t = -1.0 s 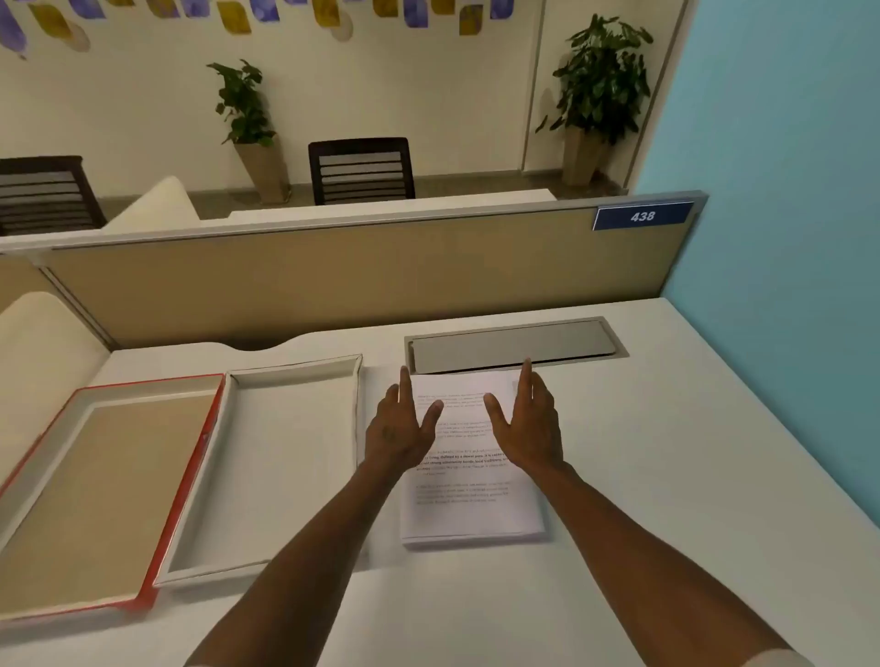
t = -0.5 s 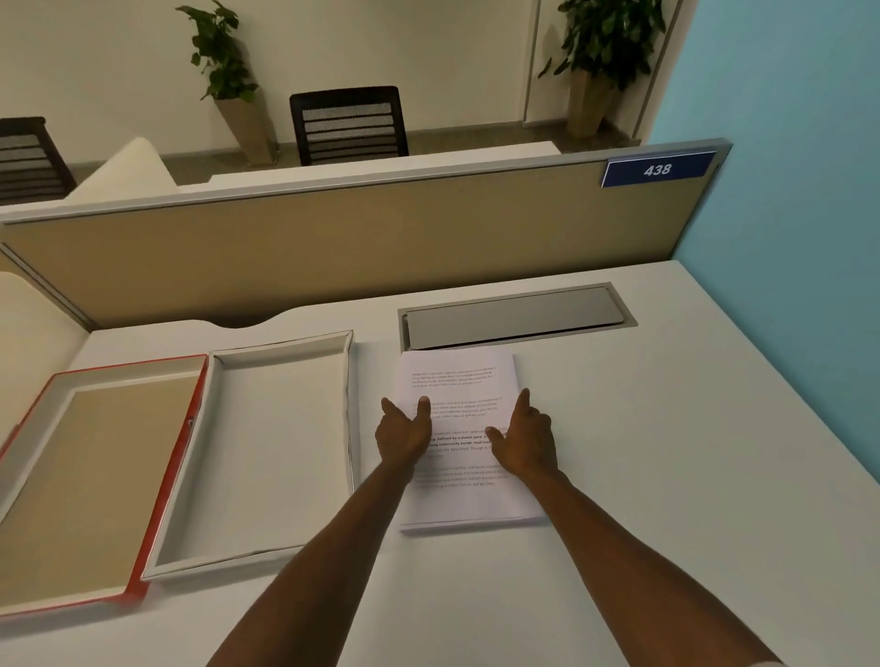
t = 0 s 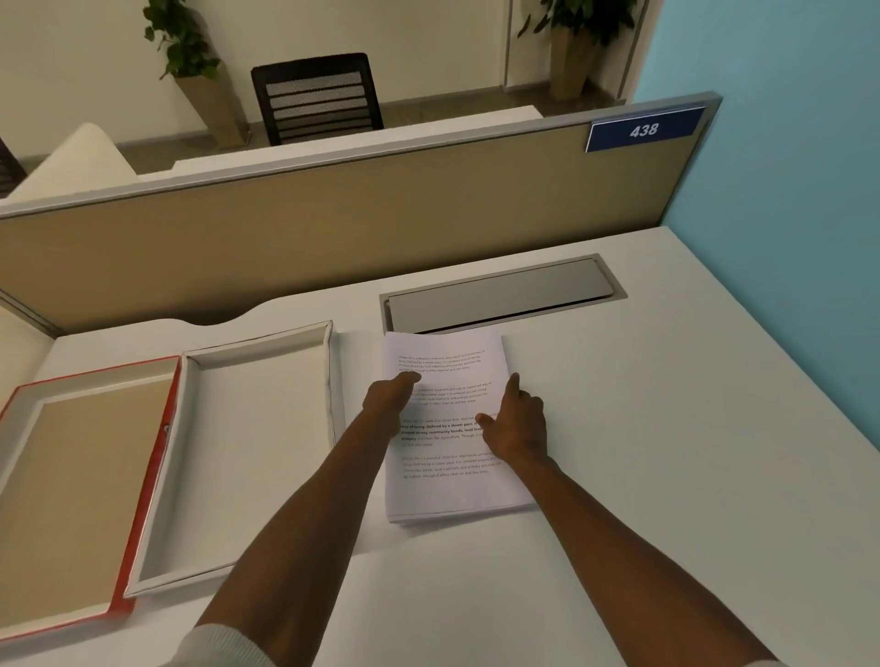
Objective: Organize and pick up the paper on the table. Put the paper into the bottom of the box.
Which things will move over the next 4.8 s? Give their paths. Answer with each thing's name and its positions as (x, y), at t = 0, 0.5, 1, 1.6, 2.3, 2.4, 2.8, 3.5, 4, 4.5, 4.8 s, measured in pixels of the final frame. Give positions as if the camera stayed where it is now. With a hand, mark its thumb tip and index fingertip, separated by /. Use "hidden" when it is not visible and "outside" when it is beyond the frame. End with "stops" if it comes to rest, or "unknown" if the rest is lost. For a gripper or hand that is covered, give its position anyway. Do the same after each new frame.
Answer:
stack of printed white paper: (452, 424) (447, 418) (456, 402) (453, 391) (457, 397) (457, 398) (349, 428) (233, 439) (236, 443) (236, 446) (218, 457)
left hand: (419, 375)/(404, 387) (414, 376)/(399, 384) (411, 371)/(406, 366) (411, 401)/(383, 365) (405, 421)/(391, 387) (404, 421)/(391, 387) (288, 412)/(280, 394) (190, 442)/(192, 427) (211, 447)/(176, 414) (209, 452)/(203, 434) (159, 473)/(152, 447)
right hand: (477, 415)/(516, 374) (472, 410)/(512, 368) (503, 357)/(495, 377) (506, 380)/(508, 362) (503, 420)/(520, 393) (501, 421)/(518, 396) (408, 419)/(414, 386) (274, 427)/(301, 409) (272, 452)/(305, 398) (259, 471)/(273, 436) (208, 487)/(227, 449)

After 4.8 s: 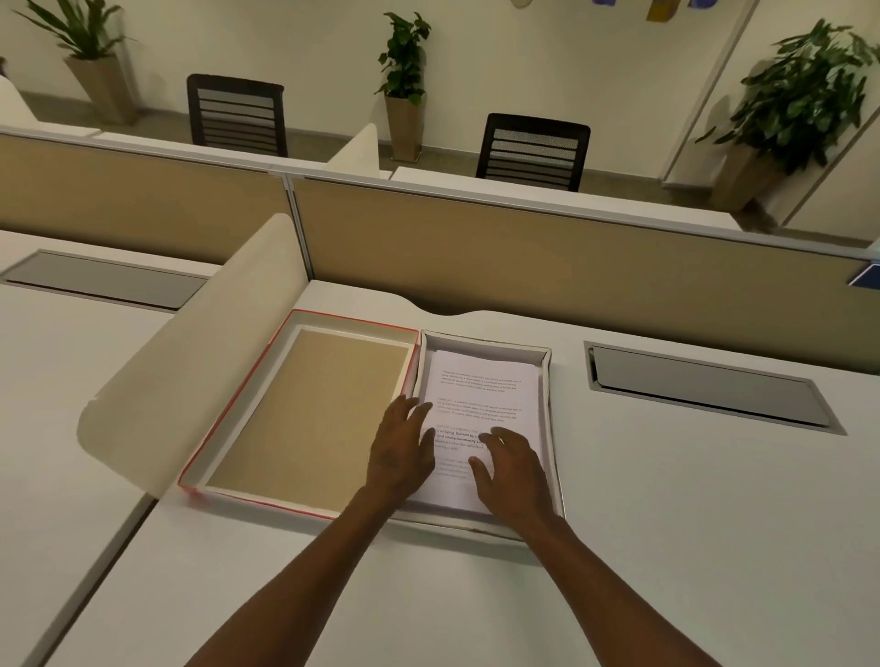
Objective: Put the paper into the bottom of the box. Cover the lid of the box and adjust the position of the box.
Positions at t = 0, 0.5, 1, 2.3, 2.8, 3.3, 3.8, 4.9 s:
red-edged box lid: (314, 413) (314, 413) (321, 412) (443, 365) (488, 394) (482, 424) (482, 429) (476, 433)
left hand: (435, 428)/(427, 404) (283, 442)/(254, 406) (213, 433)/(213, 412) (354, 405)/(374, 402) (403, 441)/(394, 409) (412, 457)/(394, 427) (411, 467)/(393, 436) (433, 461)/(405, 416)
right hand: (469, 457)/(480, 431) (361, 518)/(369, 474) (366, 519)/(371, 467) (521, 341)/(495, 335) (578, 405)/(561, 402) (552, 453)/(556, 436) (552, 471)/(557, 459) (519, 473)/(551, 448)

